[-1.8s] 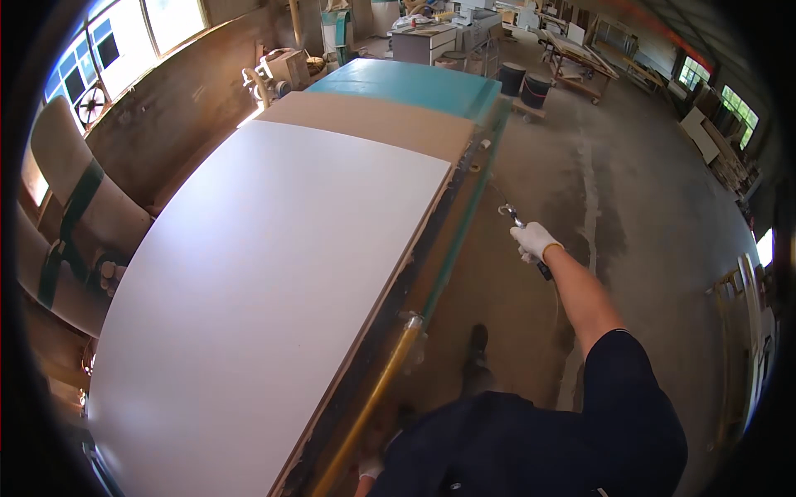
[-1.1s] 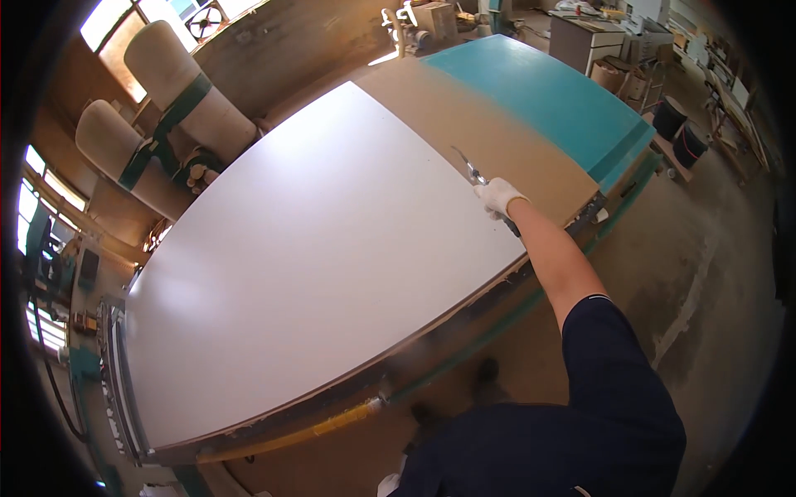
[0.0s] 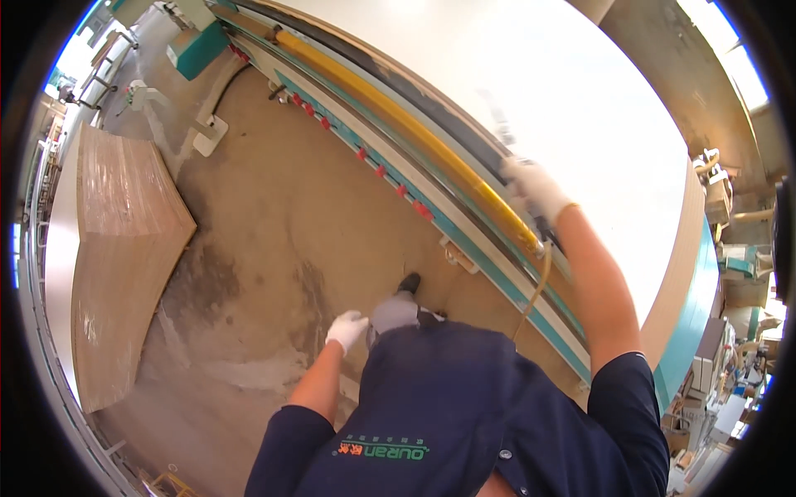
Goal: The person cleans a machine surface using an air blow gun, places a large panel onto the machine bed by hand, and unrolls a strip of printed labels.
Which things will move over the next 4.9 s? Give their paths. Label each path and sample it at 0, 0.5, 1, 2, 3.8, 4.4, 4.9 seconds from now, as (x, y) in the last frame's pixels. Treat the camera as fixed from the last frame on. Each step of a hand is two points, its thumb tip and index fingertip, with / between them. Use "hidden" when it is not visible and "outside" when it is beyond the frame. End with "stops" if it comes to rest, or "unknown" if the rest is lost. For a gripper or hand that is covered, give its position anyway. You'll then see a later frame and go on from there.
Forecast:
air blow gun: (516, 159) (453, 124) (670, 322) hidden hidden hidden hidden
large white panel with printed film on one side: (566, 106) (566, 106) (566, 106) (566, 106) (595, 145) (546, 99) (502, 114)
left hand: (366, 319)/(358, 314) (365, 336)/(361, 335) (374, 347)/(373, 341) (420, 337)/(413, 331) (456, 286)/(446, 285) (522, 278)/(518, 260) (441, 289)/(433, 277)
right hand: (516, 163)/(517, 180) (451, 143)/(461, 158) (655, 297)/(644, 302) (509, 417)/(510, 419) (613, 320)/(613, 328) (593, 303)/(589, 296) (500, 353)/(494, 342)

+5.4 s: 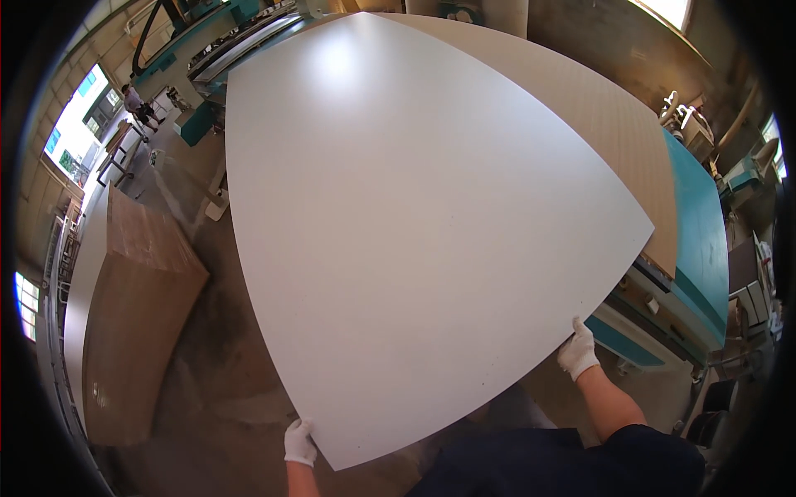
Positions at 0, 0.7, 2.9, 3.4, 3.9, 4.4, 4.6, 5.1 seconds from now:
large white panel with printed film on one side: (398, 217) (388, 219) (545, 67) (579, 73) (512, 92) (445, 147) (426, 168) (424, 211)
left hand: (309, 419)/(313, 414) (321, 476)/(275, 463) unknown
right hand: (577, 315)/(560, 311) (631, 293)/(608, 279) (535, 246)/(536, 212) unknown

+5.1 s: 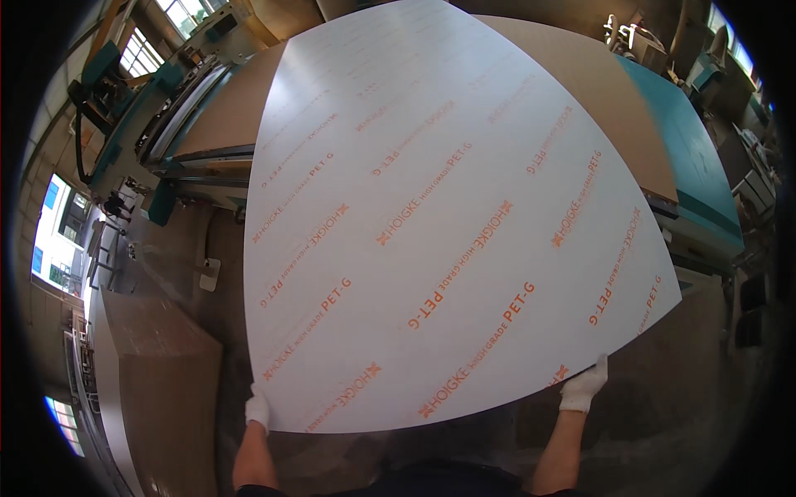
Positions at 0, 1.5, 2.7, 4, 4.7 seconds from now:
large white panel with printed film on one side: (429, 217) (486, 178) (422, 120) (320, 111) (271, 107)
left hand: (259, 375)/(266, 395) (568, 409)/(561, 409) (378, 244)/(382, 258) (277, 345)/(283, 350) (190, 286)/(194, 288)
right hand: (617, 362)/(608, 344) (627, 357)/(626, 347) (645, 312)/(650, 306) (369, 159)/(387, 142) (280, 178)/(293, 158)

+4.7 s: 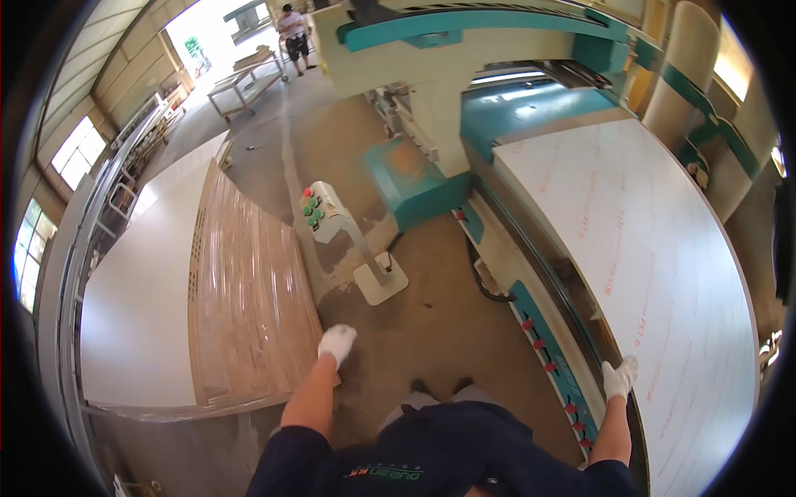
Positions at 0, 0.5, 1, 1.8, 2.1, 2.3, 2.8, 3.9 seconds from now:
large white panel with printed film on one side: (665, 267) (675, 303) (675, 303) (675, 303) (675, 303) (675, 303) (696, 401) (687, 434)
left hand: (352, 336)/(352, 335) (316, 213)/(305, 211) (308, 287)/(307, 285) (492, 435)/(497, 424) (587, 437)/(594, 425) (626, 422)/(636, 405) (625, 377)/(617, 365) (635, 401)/(635, 387)
right hand: (607, 367)/(631, 356) (539, 387)/(559, 381) (422, 444)/(430, 447) outside outside outside outside unknown

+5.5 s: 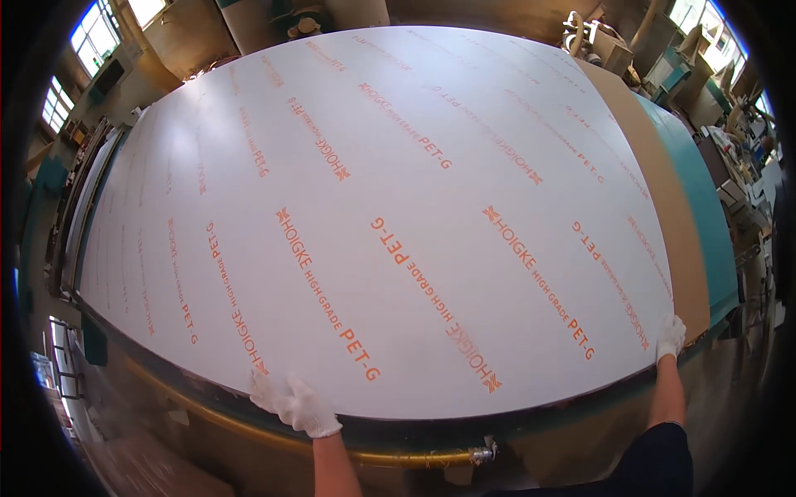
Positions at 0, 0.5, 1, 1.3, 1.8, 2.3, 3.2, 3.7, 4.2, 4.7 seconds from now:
large white panel with printed film on one side: (386, 205) (293, 223) (296, 223) (340, 232) (283, 265) (287, 244) (347, 238) (330, 252) (281, 247) (294, 257)
left hand: (286, 377)/(255, 370) (307, 405)/(279, 386) (309, 398)/(285, 383) (296, 373)/(278, 363) (203, 329)/(185, 328) (205, 325)/(196, 321) (297, 378)/(259, 377) (310, 413)/(279, 395) (209, 339)/(185, 339) (196, 327)/(181, 326)

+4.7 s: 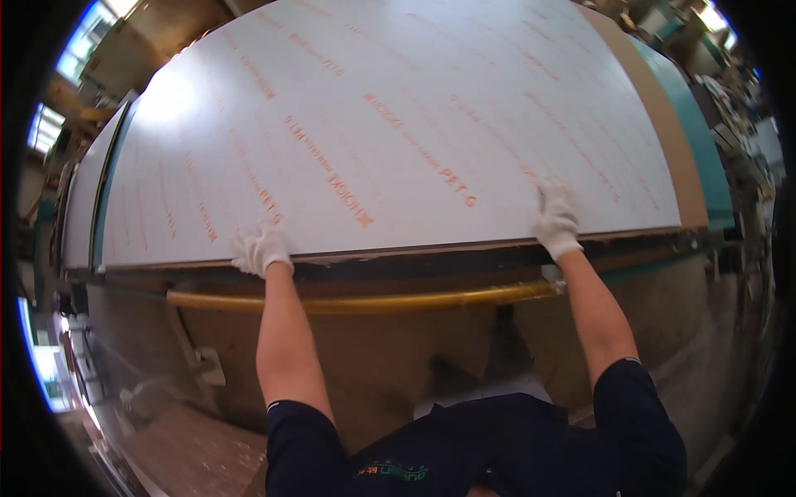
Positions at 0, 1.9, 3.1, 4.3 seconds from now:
large white panel with printed film on one side: (373, 130) (245, 98) stops
roll of printed labels: hidden hidden outside (151, 472)
left hand: (261, 223)/(239, 232) (548, 421)/(532, 417) outside (149, 477)/(151, 475)
right hand: (535, 202)/(540, 181) (636, 330)/(639, 331) outside (144, 460)/(148, 461)

